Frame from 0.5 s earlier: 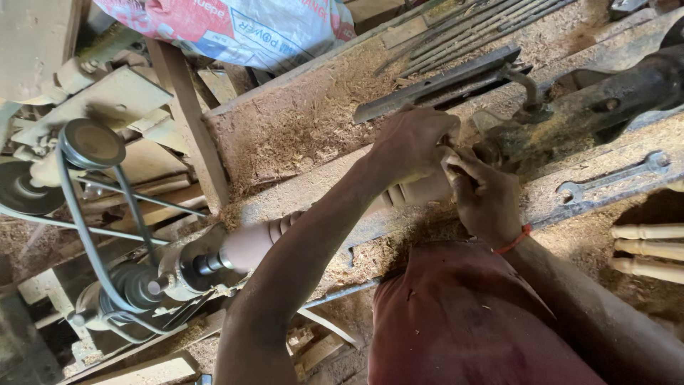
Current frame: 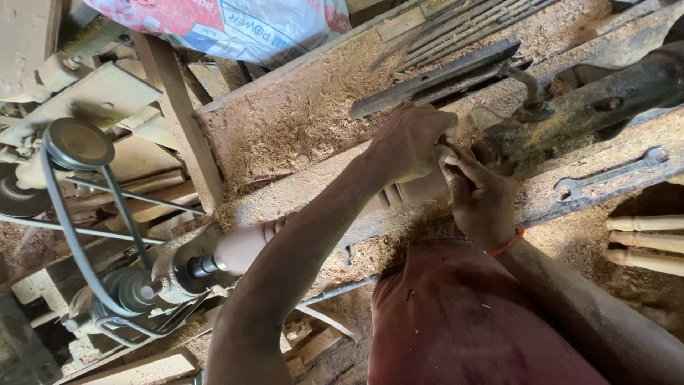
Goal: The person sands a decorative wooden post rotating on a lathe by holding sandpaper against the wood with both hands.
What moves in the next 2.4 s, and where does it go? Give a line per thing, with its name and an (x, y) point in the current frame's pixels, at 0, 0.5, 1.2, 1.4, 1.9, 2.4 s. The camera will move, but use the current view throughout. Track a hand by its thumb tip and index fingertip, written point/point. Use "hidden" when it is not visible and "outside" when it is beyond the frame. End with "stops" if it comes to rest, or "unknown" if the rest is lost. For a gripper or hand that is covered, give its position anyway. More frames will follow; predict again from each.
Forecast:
left hand: (447, 151)/(444, 141) (447, 146)/(446, 141) (447, 146)/(446, 135) (448, 144)/(443, 133) (453, 136)/(450, 136) (441, 147)/(439, 134)

